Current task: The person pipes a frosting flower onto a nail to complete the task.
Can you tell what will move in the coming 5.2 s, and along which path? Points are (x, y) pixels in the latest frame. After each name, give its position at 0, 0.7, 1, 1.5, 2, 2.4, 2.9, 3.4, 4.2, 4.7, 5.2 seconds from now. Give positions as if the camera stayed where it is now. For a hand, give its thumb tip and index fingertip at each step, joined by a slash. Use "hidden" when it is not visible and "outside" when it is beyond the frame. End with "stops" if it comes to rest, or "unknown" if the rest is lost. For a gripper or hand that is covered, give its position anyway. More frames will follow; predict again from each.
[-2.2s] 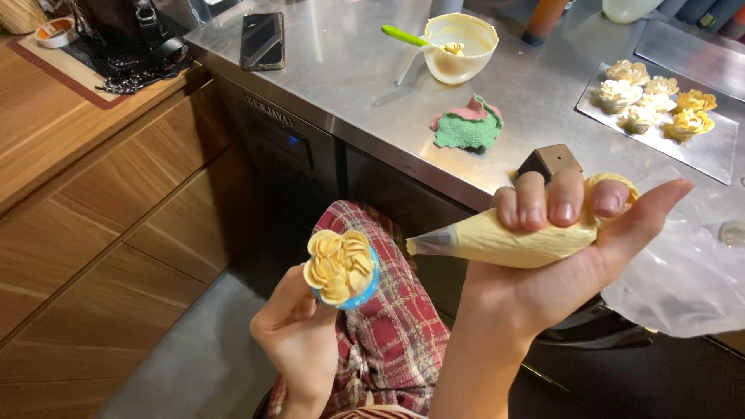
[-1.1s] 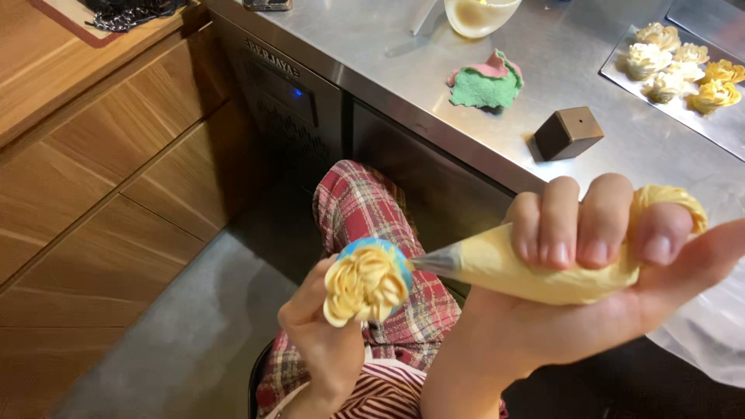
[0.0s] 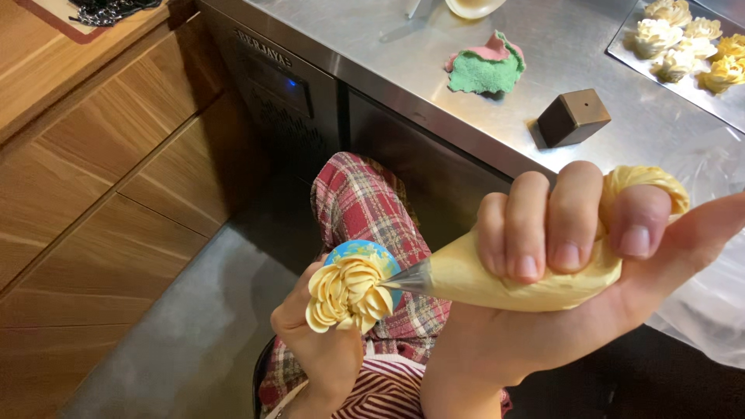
blue flower nail with yellow frosting flower: (354, 287) (355, 290) (355, 290) (355, 289) (354, 288) (351, 289) (342, 278) (338, 278) (337, 282) stops
piping bag of yellow frosting: (530, 272) (535, 273) (534, 269) (527, 263) (517, 256) (513, 254) (537, 255) (510, 248) (510, 247) (517, 246) (512, 243)
left hand: (359, 283)/(350, 278) (358, 297)/(326, 266) (359, 295)/(328, 270) (346, 292)/(322, 272) (348, 288)/(342, 283) (353, 287)/(343, 299) (354, 272)/(348, 280) (298, 269)/(330, 265) (302, 274)/(327, 277) (316, 273)/(325, 289) (305, 274)/(320, 264)
right hand: (738, 225)/(621, 260) (722, 223)/(639, 265) (714, 231)/(635, 261) (714, 232)/(627, 255) (704, 234)/(607, 245) (696, 233)/(599, 242) (726, 232)/(624, 245) (716, 193)/(590, 225) (712, 199)/(599, 218) (723, 209)/(608, 228) (714, 224)/(598, 227)

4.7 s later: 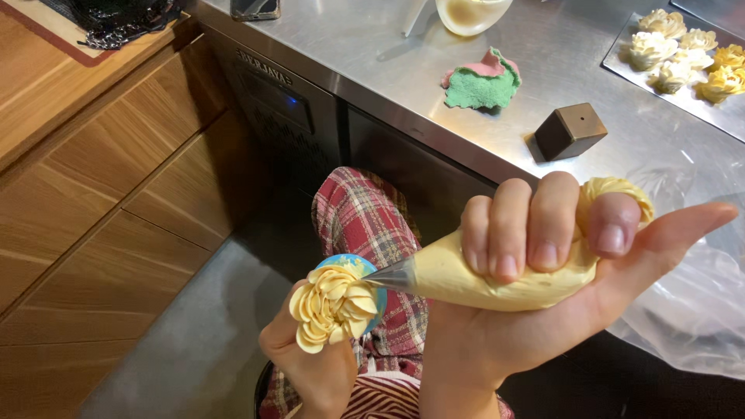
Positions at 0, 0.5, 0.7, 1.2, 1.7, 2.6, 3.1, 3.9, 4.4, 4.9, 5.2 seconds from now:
blue flower nail with yellow frosting flower: (338, 301) (338, 304) (339, 305) (340, 306) (341, 306) (319, 229) (351, 245) (406, 118) (471, 225) (363, 305) (338, 377)
piping bag of yellow frosting: (508, 272) (503, 268) (502, 267) (497, 264) (493, 262) (549, 254) (609, 293) (503, 265) (504, 275) (610, 330) outside
left hand: (316, 291)/(325, 308) (305, 292)/(321, 282) (307, 288)/(328, 285) (300, 287)/(329, 292) (318, 294)/(327, 305) (334, 237)/(318, 223) (362, 272)/(345, 251) (421, 174)/(405, 193) (477, 258)/(464, 261) (377, 337)/(361, 330) (357, 407)/(340, 382)
right hand: (709, 236)/(594, 258) (702, 251)/(586, 254) (697, 253)/(583, 254) (679, 252)/(574, 252) (674, 248)/(567, 248) (744, 252)/(648, 248) outside/(725, 291) (626, 230)/(564, 242) (555, 208)/(538, 243) outside/(724, 319) unknown

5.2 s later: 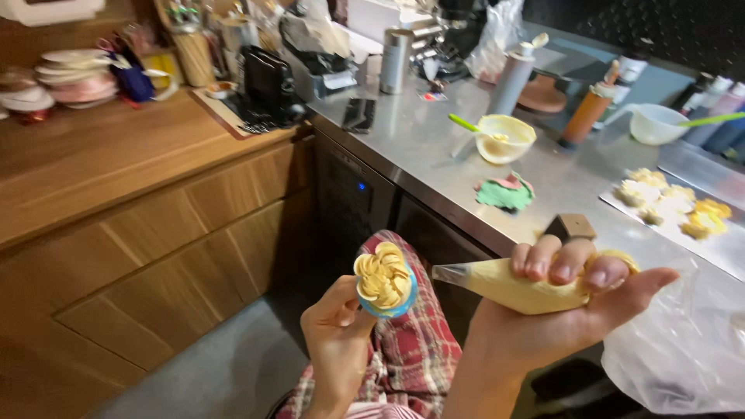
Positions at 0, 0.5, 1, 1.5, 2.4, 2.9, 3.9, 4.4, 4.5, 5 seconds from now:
blue flower nail with yellow frosting flower: (385, 280) (385, 307) (386, 304) (389, 306) (393, 310) (391, 313) (384, 316) (375, 310) (376, 308) (386, 315)
piping bag of yellow frosting: (531, 286) (526, 302) (509, 292) (509, 292) (514, 295) (507, 293) (498, 291) (528, 286) (519, 278) (516, 284)
left hand: (392, 299)/(385, 285) (382, 324)/(379, 309) (387, 318)/(382, 301) (389, 323)/(382, 305) (395, 327)/(382, 300) (394, 325)/(383, 307) (389, 334)/(366, 302) (374, 328)/(356, 298) (373, 326)/(361, 301) (381, 327)/(375, 311)
right hand: (663, 290)/(584, 285) (672, 301)/(575, 306) (646, 286)/(552, 292) (646, 291)/(554, 295) (647, 306)/(560, 300) (631, 302)/(553, 295) (619, 293)/(544, 288) (659, 281)/(584, 278) (643, 257)/(577, 259) (636, 256)/(566, 273)

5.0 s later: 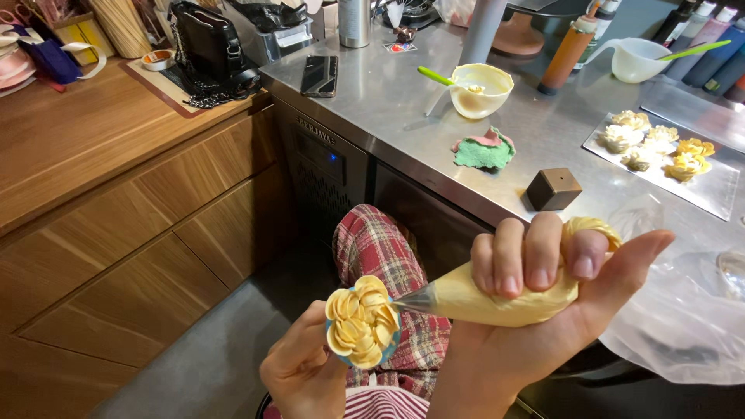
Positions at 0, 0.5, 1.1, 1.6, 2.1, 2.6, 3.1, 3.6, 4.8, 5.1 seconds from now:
blue flower nail with yellow frosting flower: (362, 322) (372, 329) (377, 333) (379, 336) (377, 339) (371, 338) (363, 339) (351, 315) (358, 327) (359, 328)
piping bag of yellow frosting: (508, 294) (515, 296) (523, 296) (525, 299) (517, 301) (507, 295) (504, 294) (490, 272) (496, 282) (498, 282)
left hand: (357, 336)/(350, 319) (374, 340)/(359, 328) (380, 342)/(368, 333) (385, 344)/(368, 325) (387, 347)/(370, 342) (380, 344)/(364, 332) (370, 350)/(354, 332) (356, 334)/(334, 310) (361, 338)/(345, 317) (361, 343)/(344, 322)
right hand: (660, 253)/(570, 282) (669, 253)/(581, 284) (677, 262)/(594, 283) (678, 270)/(594, 288) (666, 276)/(589, 296) (644, 267)/(573, 285) (644, 260)/(567, 284) (622, 228)/(548, 253) (631, 240)/(557, 262) (636, 249)/(560, 267)

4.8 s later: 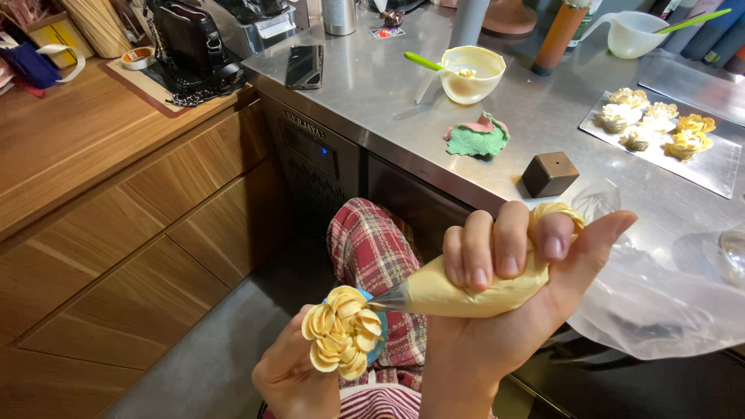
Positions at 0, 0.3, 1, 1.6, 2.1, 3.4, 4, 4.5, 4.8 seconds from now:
piping bag of yellow frosting: (480, 285) (482, 285) (480, 284) (477, 282) (474, 279) (465, 283) (464, 289) (471, 287) (474, 286)
left hand: (348, 343)/(330, 322) (346, 348)/(328, 328) (351, 347)/(343, 333) (350, 351)/(337, 331) (352, 341)/(336, 324) (334, 346)/(323, 335) (342, 345)/(334, 335) (340, 352)/(326, 337) (343, 345)/(332, 342)
right hand: (625, 233)/(544, 263) (630, 244)/(546, 269) (628, 247)/(545, 266) (622, 250)/(537, 264) (615, 246)/(533, 264) (606, 224)/(525, 259) (611, 221)/(526, 260) (621, 232)/(537, 260) (621, 236)/(538, 262)

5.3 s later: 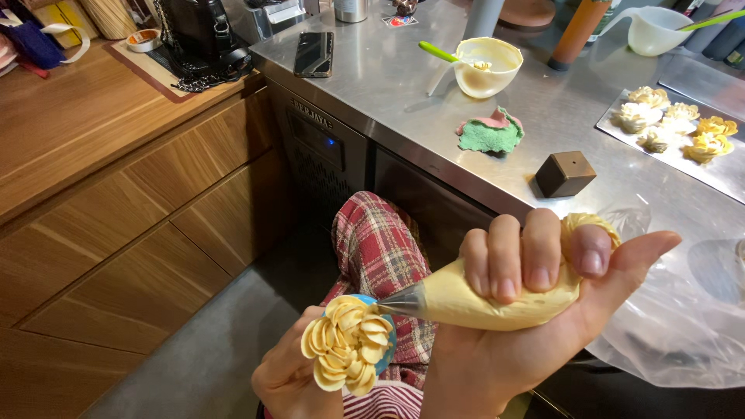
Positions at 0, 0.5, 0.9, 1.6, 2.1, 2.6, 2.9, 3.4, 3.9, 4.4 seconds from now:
piping bag of yellow frosting: (503, 294) (501, 293) (500, 291) (493, 291) (508, 300) (482, 291) (485, 293) (497, 290) stops
left hand: (351, 350)/(345, 344) (350, 345)/(348, 347) (354, 349)/(351, 346) (342, 356)/(342, 336) (344, 345)/(337, 325) (323, 349)/(312, 316) (352, 349)/(333, 368) (350, 357)/(346, 345) (345, 351)/(343, 343) (354, 369)/(344, 350)
right hand: (666, 254)/(579, 276) (664, 259)/(577, 278) (658, 258)/(572, 272) (652, 253)/(561, 273) (678, 262)/(579, 281) (628, 218)/(549, 256) (630, 221)/(551, 259) (653, 231)/(574, 256) (668, 254)/(581, 267) (660, 266)/(573, 274)

